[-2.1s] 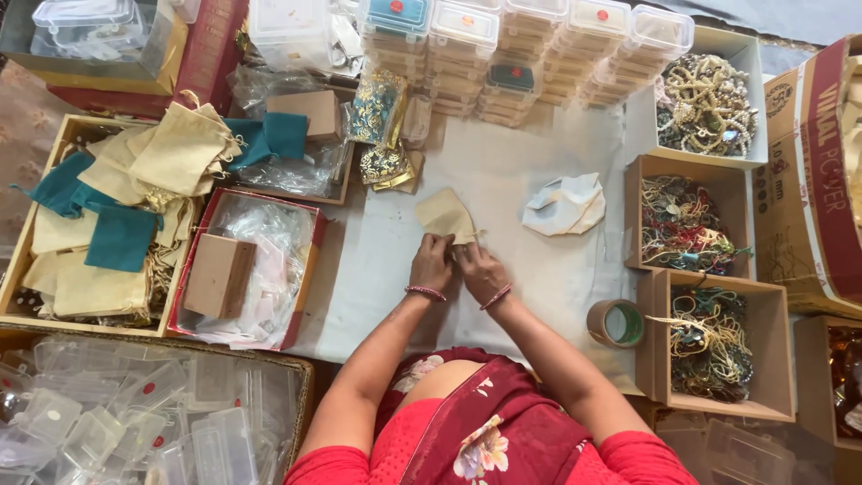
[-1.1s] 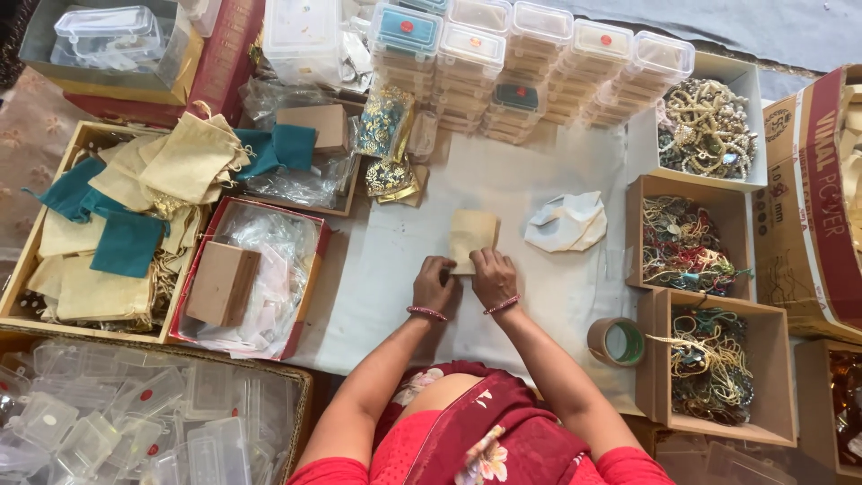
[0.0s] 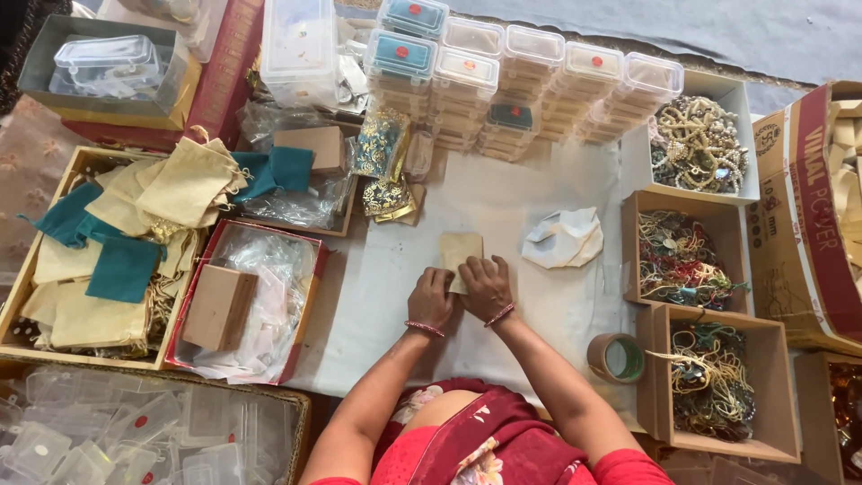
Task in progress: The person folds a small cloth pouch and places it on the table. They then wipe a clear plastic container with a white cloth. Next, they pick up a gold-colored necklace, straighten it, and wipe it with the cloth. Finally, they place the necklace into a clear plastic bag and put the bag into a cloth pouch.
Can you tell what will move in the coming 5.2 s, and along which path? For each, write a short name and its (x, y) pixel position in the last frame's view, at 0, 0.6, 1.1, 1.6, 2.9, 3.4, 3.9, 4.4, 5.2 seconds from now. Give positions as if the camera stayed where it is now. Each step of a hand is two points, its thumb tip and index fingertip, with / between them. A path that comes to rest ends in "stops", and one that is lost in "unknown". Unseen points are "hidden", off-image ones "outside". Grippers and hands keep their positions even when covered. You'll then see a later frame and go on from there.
small beige cloth pouch: (462, 257) (460, 263) (457, 260) (456, 257) (468, 264) (464, 289) (470, 282) (474, 294) (457, 297)
left hand: (452, 286)/(451, 276) (438, 300)/(439, 286) (462, 288)/(456, 278) (456, 302)/(453, 292) (458, 269)/(459, 265) (455, 313)/(457, 302) (461, 273)/(462, 268) (461, 292)/(461, 284) (456, 278)/(450, 284)
right hand: (460, 283)/(464, 266) (482, 298)/(469, 271) (486, 299)/(473, 277) (471, 286)/(473, 283) (484, 270)/(482, 269) (473, 308)/(470, 297) (481, 280)/(476, 268) (477, 295)/(479, 282) (469, 300)/(469, 290)

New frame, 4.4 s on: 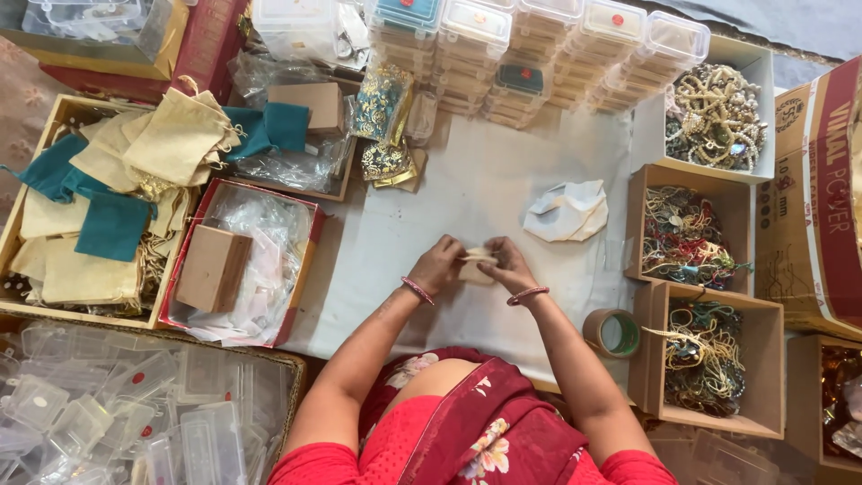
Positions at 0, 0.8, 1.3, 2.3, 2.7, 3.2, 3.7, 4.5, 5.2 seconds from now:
small beige cloth pouch: (475, 265) (459, 268) (468, 272) (444, 270) (458, 272) (449, 277) (454, 261) (389, 224) (390, 222)
white wiping cloth: (566, 212) (566, 212) (566, 212) (454, 264) (460, 327) (456, 257) (462, 323) (438, 279) (437, 282)
left hand: (462, 263)/(462, 254) (459, 248)/(452, 254) (466, 246)/(463, 256) (440, 254)/(436, 236) (449, 253)/(444, 247) (441, 253)/(440, 243) (441, 245)/(441, 242) (368, 243)/(361, 249) (177, 372)/(152, 372)
right hand: (479, 266)/(481, 253) (470, 270)/(471, 261) (486, 253)/(492, 251) (457, 296)/(450, 260) (481, 326)/(461, 322) (455, 279)/(448, 250) (481, 330)/(457, 320) (452, 296)/(437, 274) (450, 303)/(436, 281)

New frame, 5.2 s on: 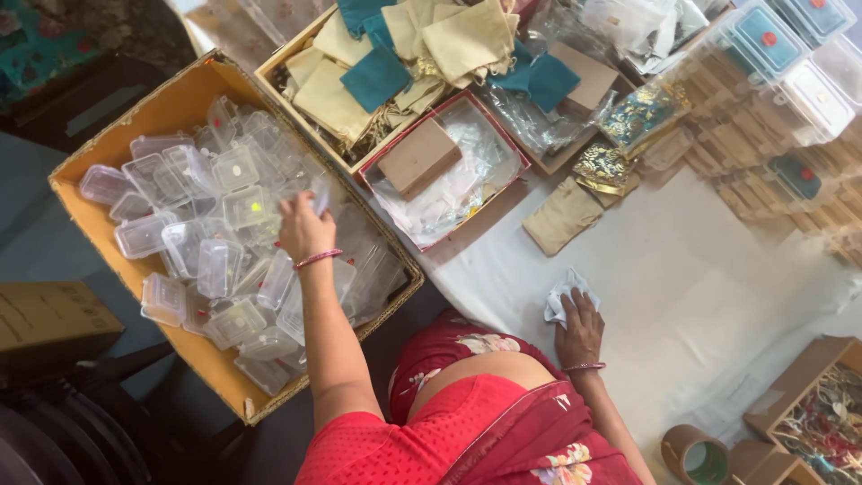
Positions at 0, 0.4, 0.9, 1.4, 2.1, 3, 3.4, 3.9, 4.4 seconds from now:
white wiping cloth: (568, 296) (622, 288) (627, 286) (631, 278) (647, 337) (621, 287) (612, 296) (610, 287) (623, 279)
clear plastic container with red sticker: (319, 198) (563, 261) (618, 282) (621, 278) (614, 291) (620, 284) (621, 294) stops
left hand: (331, 218)/(316, 205) (548, 255)/(553, 235) (598, 311)/(625, 250) (593, 312)/(619, 249) (596, 298)/(607, 266) (582, 317)/(612, 249) (581, 298)/(611, 248) (569, 289)/(609, 247) (581, 303)/(613, 248)
right hand: (560, 322)/(564, 295) (613, 314)/(624, 288) (611, 299)/(632, 276) (613, 303)/(622, 279) (653, 355)/(657, 343) (605, 309)/(617, 286) (593, 319)/(599, 297) (589, 309)/(593, 282) (606, 293)/(610, 275)

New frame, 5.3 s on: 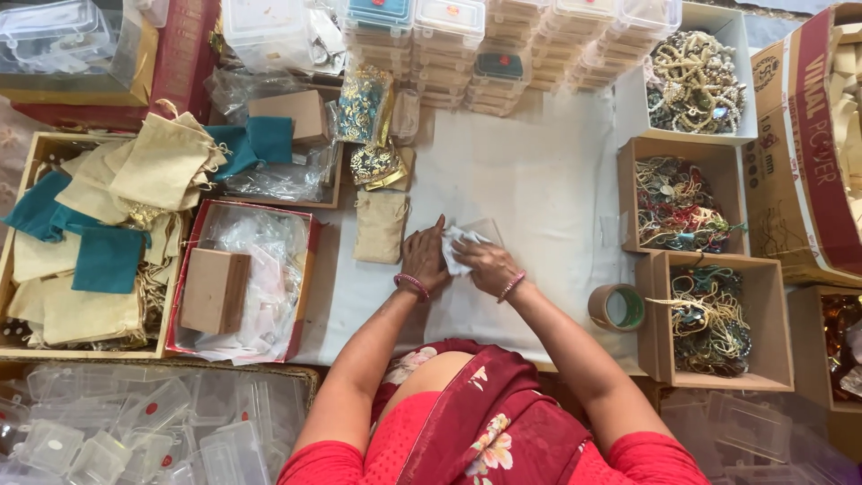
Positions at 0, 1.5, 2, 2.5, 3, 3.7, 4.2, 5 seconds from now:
white wiping cloth: (461, 251) (480, 228) (499, 240) (494, 203) (469, 208) (457, 209) (456, 231) (461, 207)
right hand: (472, 266)/(455, 256) (476, 244)/(472, 233) (502, 254)/(501, 238) (498, 204)/(503, 191) (478, 220)/(471, 211) (464, 222)/(452, 213) (459, 234)/(449, 223) (470, 216)/(458, 209)

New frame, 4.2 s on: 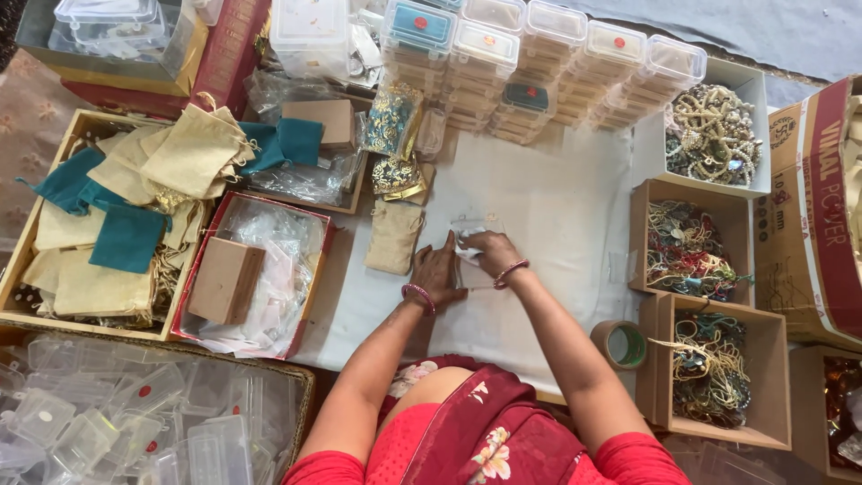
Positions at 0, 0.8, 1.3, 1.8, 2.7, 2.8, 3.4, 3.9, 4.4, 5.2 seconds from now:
white wiping cloth: (467, 251) (475, 228) (476, 238) (463, 272) (473, 283) (474, 271) (481, 268) (470, 272) (467, 274) (464, 276)
clear plastic container with red sticker: (474, 253) (479, 252) (481, 257) (479, 248) (487, 255) (486, 251) (503, 260) (490, 256) stops
left hand: (465, 297)/(446, 230) (465, 297)/(454, 232) (463, 297)/(452, 232) (459, 296)/(451, 234) (464, 294)/(463, 245) (465, 296)/(460, 241) (461, 282)/(464, 254) (466, 298)/(468, 249) stops
right hand: (470, 254)/(462, 242) (483, 237)/(472, 229) (477, 238)/(480, 234) (471, 283)/(463, 264) (482, 288)/(468, 283) (490, 282)/(485, 281) (490, 279)/(494, 278) (481, 291)/(459, 279) (465, 291)/(464, 276) (465, 292)/(475, 276)

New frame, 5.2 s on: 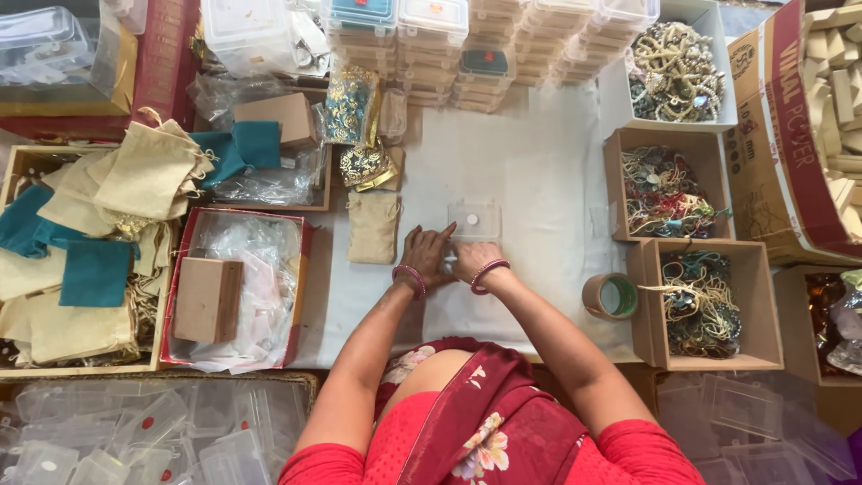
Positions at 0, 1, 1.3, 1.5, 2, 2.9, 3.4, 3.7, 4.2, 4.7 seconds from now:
white wiping cloth: (453, 256) (461, 241) (494, 220) (456, 244) (466, 230) (464, 247) (463, 257) (557, 210) (542, 220) (554, 231)
clear plastic container with red sticker: (474, 233) (466, 241) (478, 242) (474, 245) (468, 240) (470, 231) (472, 228) (486, 218) (493, 223) (476, 210)
left hand: (456, 283)/(453, 222) (460, 285)/(439, 219) (455, 273)/(443, 220) (459, 285)/(449, 221) (461, 282)/(449, 224) (458, 275)/(448, 218) (455, 277)/(449, 226) (476, 252)/(462, 250) (475, 226)/(487, 240) (481, 239)/(468, 233)
right hand: (457, 271)/(464, 255) (479, 239)/(457, 235) (503, 223)/(490, 223) (469, 239)/(454, 229) (478, 234)/(479, 230) (464, 251)/(468, 251) (479, 262)/(467, 245) (563, 228)/(567, 197) (553, 226)/(556, 214) (558, 238)/(560, 226)

